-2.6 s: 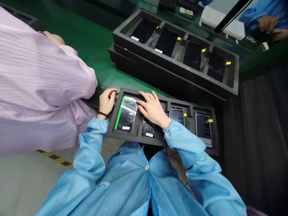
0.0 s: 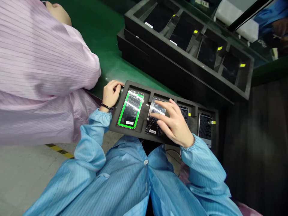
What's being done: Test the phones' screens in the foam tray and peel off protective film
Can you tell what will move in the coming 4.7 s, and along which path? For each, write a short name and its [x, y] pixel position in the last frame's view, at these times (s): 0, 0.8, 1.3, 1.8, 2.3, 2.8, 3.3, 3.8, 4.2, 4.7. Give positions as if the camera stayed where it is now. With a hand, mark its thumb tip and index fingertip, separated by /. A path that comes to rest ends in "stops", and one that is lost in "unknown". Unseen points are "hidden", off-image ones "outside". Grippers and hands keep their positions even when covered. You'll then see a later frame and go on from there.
left hand: [119, 85]/[124, 87] [119, 85]/[124, 86] [119, 103]/[119, 92] [116, 98]/[119, 91] stops
right hand: [154, 121]/[146, 116] [175, 125]/[167, 128] [169, 109]/[166, 104] [163, 118]/[159, 113] [153, 133]/[149, 127] [160, 117]/[154, 114] [155, 103]/[153, 99] [156, 110]/[153, 106] [158, 121]/[155, 116] [162, 139]/[158, 131]

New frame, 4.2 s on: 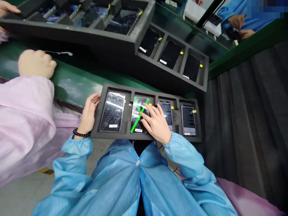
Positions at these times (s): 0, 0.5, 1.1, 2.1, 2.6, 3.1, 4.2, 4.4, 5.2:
left hand: [92, 102]/[97, 94] [91, 103]/[97, 94] [97, 82]/[101, 80] [98, 84]/[104, 84] stops
right hand: [141, 119]/[139, 114] [147, 135]/[144, 129] [152, 117]/[146, 116] [122, 107]/[119, 102] [111, 124]/[109, 119] [101, 136]/[100, 131] [111, 110]/[110, 105] [113, 117]/[111, 111] [118, 139]/[117, 132]

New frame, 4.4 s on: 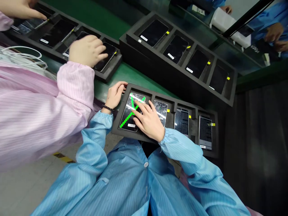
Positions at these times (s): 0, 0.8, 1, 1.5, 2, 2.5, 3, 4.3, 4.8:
left hand: [124, 84]/[128, 85] [124, 85]/[128, 85] [124, 85]/[128, 85] [129, 103]/[129, 93] [138, 112]/[137, 99] [141, 111]/[142, 99] [118, 128]/[124, 114] [120, 143]/[123, 123] [121, 142]/[126, 125]
right hand: [133, 118]/[131, 111] [136, 140]/[135, 133] [135, 138]/[135, 134] [190, 131]/[182, 122] [170, 117]/[166, 111] [171, 118]/[168, 112] [171, 134]/[169, 125] [156, 142]/[152, 130] [156, 143]/[151, 133]

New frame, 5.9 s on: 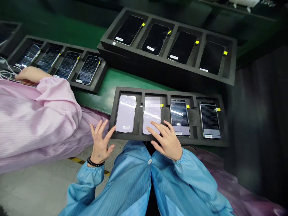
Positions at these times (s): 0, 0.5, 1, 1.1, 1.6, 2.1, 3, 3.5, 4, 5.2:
smartphone with white label and yellow tab: [152, 116] [152, 117] [158, 118] [157, 118] [175, 141] [184, 148] [193, 163] [194, 163] [193, 153] [217, 173]
clear protective film with yellow tab: hidden hidden hidden hidden [173, 140] [178, 146] [182, 157] [178, 156] [181, 148] [160, 138]
left hand: [114, 145]/[115, 127] [136, 114]/[137, 102] [153, 114]/[151, 110] [154, 114]/[151, 114] [160, 128]/[154, 119] [166, 137]/[162, 126] [165, 147]/[162, 131] [162, 147]/[153, 130] [178, 143]/[172, 136] [175, 138]/[176, 129]
right hand: [152, 139]/[146, 129] [159, 103]/[155, 101] [170, 97]/[160, 96] [182, 98]/[168, 93] [193, 136]/[188, 139] [203, 172]/[194, 161] [212, 182]/[199, 173] [219, 196]/[200, 183] [206, 162]/[204, 168] [211, 134]/[186, 121]

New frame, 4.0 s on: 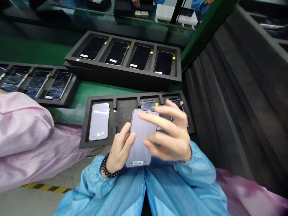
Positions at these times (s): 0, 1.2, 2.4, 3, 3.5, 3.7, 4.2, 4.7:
smartphone with white label: [99, 121] [99, 121] [99, 121] [99, 121] [99, 122] [99, 121] [120, 135] [138, 152]
smartphone with white label and yellow tab: [141, 138] [144, 145] [142, 140] [128, 118] stops
clear protective film with yellow tab: [141, 138] [115, 132] [122, 140] [127, 118] hidden hidden hidden hidden
left hand: [135, 134]/[136, 130] [132, 130]/[138, 123] [125, 129]/[130, 124] [120, 109]/[119, 117] [95, 102]/[96, 104] [89, 107]/[93, 103] [111, 124]/[115, 114] [128, 141]/[131, 127]
right hand: [141, 140]/[148, 147] [152, 118]/[137, 113] [163, 118]/[145, 112] [158, 118]/[150, 114] [158, 118]/[151, 116] [158, 118]/[151, 117] [149, 119]/[143, 121] [152, 159]/[152, 154]

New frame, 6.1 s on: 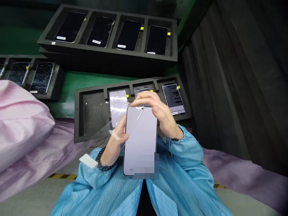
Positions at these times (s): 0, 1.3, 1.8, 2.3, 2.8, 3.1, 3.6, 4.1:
smartphone with white label: [141, 141] [146, 134] [146, 134] [144, 131] [126, 129] [82, 112] [96, 112] [96, 112]
clear protective film with white label: [112, 134] [113, 129] [115, 128] [114, 125] [126, 129] [82, 113] hidden hidden
left hand: [132, 130]/[138, 112] [137, 123]/[141, 109] [138, 121]/[142, 108] [136, 123]/[137, 105] [115, 120]/[120, 108] [75, 108]/[81, 104] [72, 139]/[75, 126] [89, 143]/[87, 127]
right hand: [151, 106]/[131, 108] [149, 95]/[135, 102] [148, 93]/[135, 101] [149, 95]/[134, 100] [168, 93]/[158, 78] [172, 102]/[164, 95] [130, 122]/[122, 119] [120, 132]/[113, 124]

